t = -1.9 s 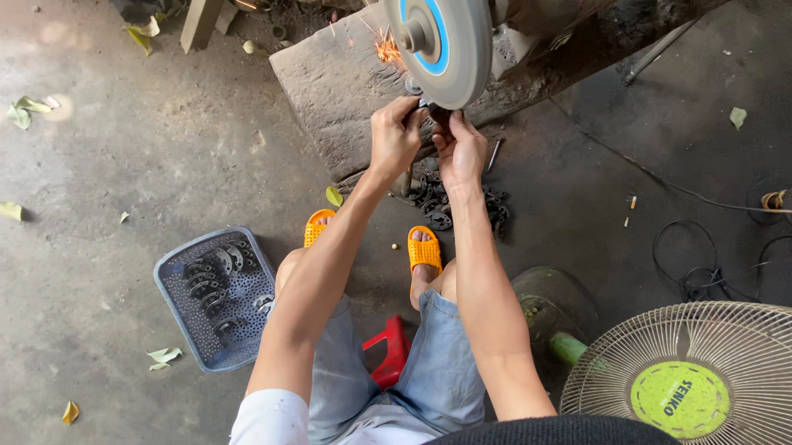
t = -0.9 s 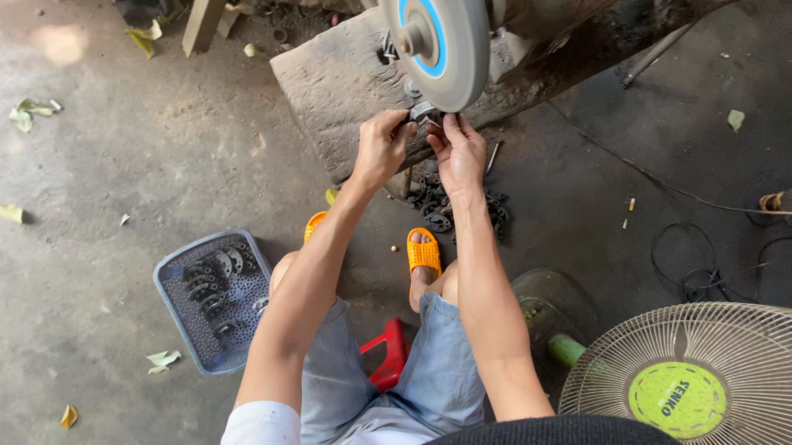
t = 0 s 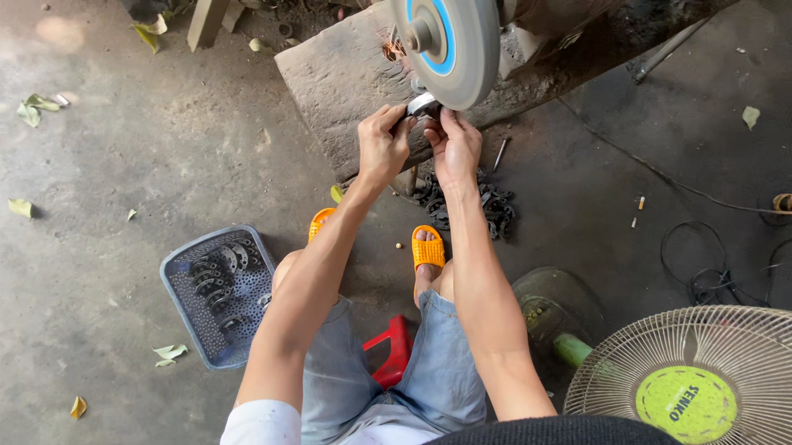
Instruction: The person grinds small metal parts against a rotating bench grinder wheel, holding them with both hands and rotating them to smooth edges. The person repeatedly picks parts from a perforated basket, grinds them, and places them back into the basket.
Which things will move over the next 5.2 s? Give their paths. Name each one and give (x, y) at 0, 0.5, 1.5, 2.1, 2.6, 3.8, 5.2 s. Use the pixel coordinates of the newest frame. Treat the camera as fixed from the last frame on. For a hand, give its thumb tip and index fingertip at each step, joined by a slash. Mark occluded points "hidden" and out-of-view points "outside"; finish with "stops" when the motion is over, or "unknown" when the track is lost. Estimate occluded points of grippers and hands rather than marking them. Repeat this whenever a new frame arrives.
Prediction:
curved metal clutch shoe: (423, 105) (423, 106) (420, 113) (427, 109) (424, 108) (407, 101) (414, 106)
left hand: (411, 115)/(414, 115) (414, 118)/(415, 116) (400, 131)/(400, 120) (413, 125)/(416, 116) (417, 117)/(417, 112) (390, 117)/(390, 112) (402, 125)/(403, 126)
right hand: (445, 107)/(439, 105) (445, 105)/(441, 104) (432, 117)/(426, 110) (449, 108)/(443, 104) (449, 108)/(443, 106) (422, 104)/(416, 103) (433, 104)/(426, 105)

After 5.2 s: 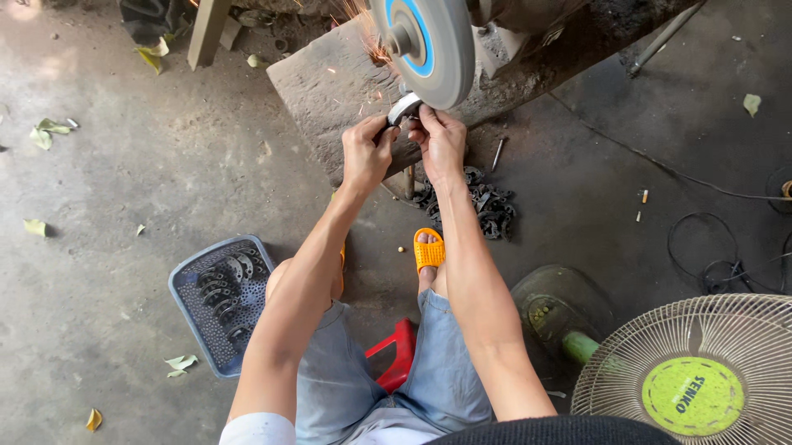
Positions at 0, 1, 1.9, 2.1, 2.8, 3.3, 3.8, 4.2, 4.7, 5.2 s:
left hand: (394, 126)/(394, 127) (395, 132)/(397, 126) (394, 133)/(393, 125) (391, 132)/(392, 124) (396, 129)/(396, 131) (391, 122)/(391, 121) (373, 119)/(374, 110) (408, 119)/(405, 115) (415, 108)/(412, 113) (406, 107)/(402, 113)
right hand: (423, 104)/(417, 106) (426, 108)/(420, 109) (427, 111)/(421, 110) (424, 109)/(416, 108) (426, 109)/(421, 108) (423, 106)/(417, 105) (409, 111)/(402, 109) (440, 115)/(432, 115) (446, 110)/(436, 110) (435, 112)/(427, 111)

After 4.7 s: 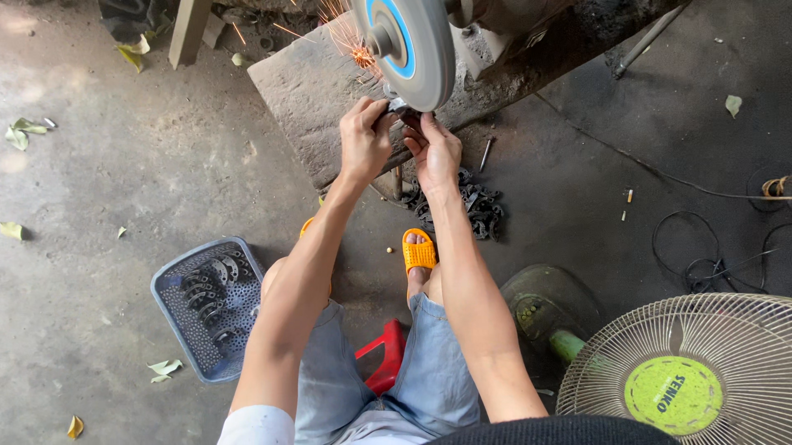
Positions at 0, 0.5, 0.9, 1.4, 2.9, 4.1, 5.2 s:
curved metal clutch shoe: (401, 109) (395, 106) (404, 116) (417, 117) (408, 116) (411, 116) (417, 115)
left hand: (395, 110)/(392, 115) (385, 110)/(381, 116) (391, 131)/(386, 126) (407, 123)/(407, 121) (396, 128)/(397, 122) (402, 125)/(403, 118) (409, 118)/(410, 113)
right hand: (427, 112)/(417, 112) (416, 114)/(408, 113) (424, 119)/(419, 118) (441, 108)/(434, 109) (430, 115)/(426, 116) (438, 111)/(431, 111) (442, 106)/(436, 111)

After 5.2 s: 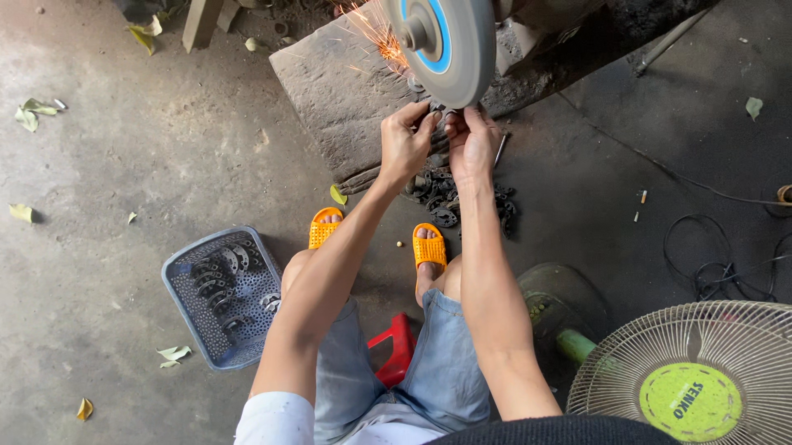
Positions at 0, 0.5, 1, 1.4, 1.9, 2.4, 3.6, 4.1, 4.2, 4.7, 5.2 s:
curved metal clutch shoe: (443, 109) (408, 111) (413, 99) (418, 102) (428, 103) (391, 114) (406, 100) (416, 108) (415, 104) stops
left hand: (435, 112)/(436, 107) (387, 125)/(388, 118) (396, 114)/(400, 115) (409, 110)/(408, 114) (419, 108)/(418, 113) (371, 132)/(368, 123) (390, 123)/(393, 116) (402, 128)/(405, 121) (398, 128)/(402, 123) (394, 123)/(397, 126) (404, 118)/(405, 121)
right hand: (469, 100)/(462, 105) (423, 115)/(416, 113) (433, 103)/(424, 101) (441, 105)/(433, 105) (452, 107)/(446, 108) (405, 116)/(398, 113) (423, 101)/(417, 101) (438, 109)/(431, 106) (432, 105)/(425, 103) (430, 104)/(424, 102) (438, 105)/(432, 105)

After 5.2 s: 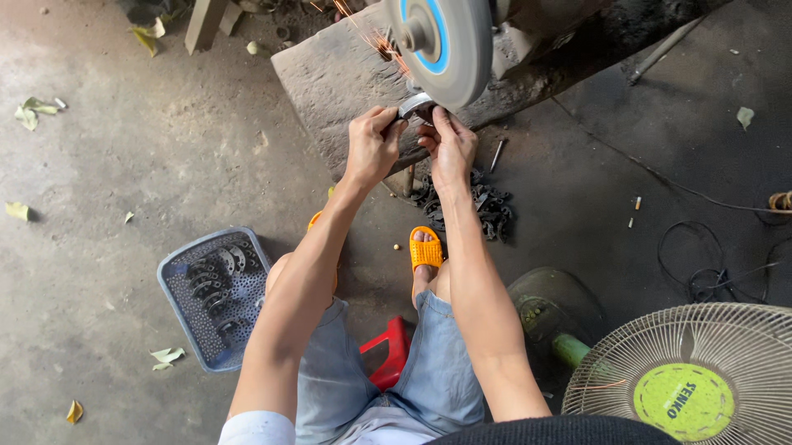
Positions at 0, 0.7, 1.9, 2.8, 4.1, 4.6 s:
curved metal clutch shoe: (417, 104) (412, 110) (410, 104) (430, 110) (435, 123) (449, 119)
left hand: (404, 120)/(404, 123) (392, 128)/(394, 123) (390, 115)/(388, 122) (424, 121)/(425, 123) (408, 126)/(415, 126) (428, 124)/(434, 127)
right hand: (437, 108)/(431, 108) (426, 115)/(421, 109) (424, 109)/(419, 108) (454, 106)/(449, 105) (450, 128)/(441, 132) (467, 118)/(458, 122)

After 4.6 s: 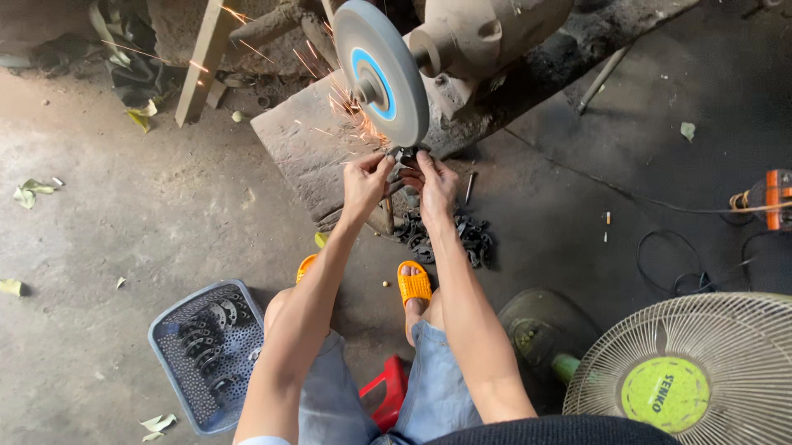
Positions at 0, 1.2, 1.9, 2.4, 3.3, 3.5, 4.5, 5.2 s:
curved metal clutch shoe: (406, 155) (399, 155) (377, 168) (366, 205) (362, 336) (359, 358) outside (251, 371)
left hand: (389, 160)/(394, 163) (388, 159)/(387, 153) (363, 191)/(360, 190) (355, 230)/(352, 229) (371, 372)/(366, 357) (366, 402)/(363, 384) outside (263, 375)/(263, 377)
right hand: (420, 152)/(415, 157) (417, 154)/(415, 154) (390, 165)/(388, 165) (375, 195)/(379, 193) (368, 312)/(365, 311) (365, 334)/(363, 333) (326, 322)/(329, 325) (325, 306)/(329, 303)

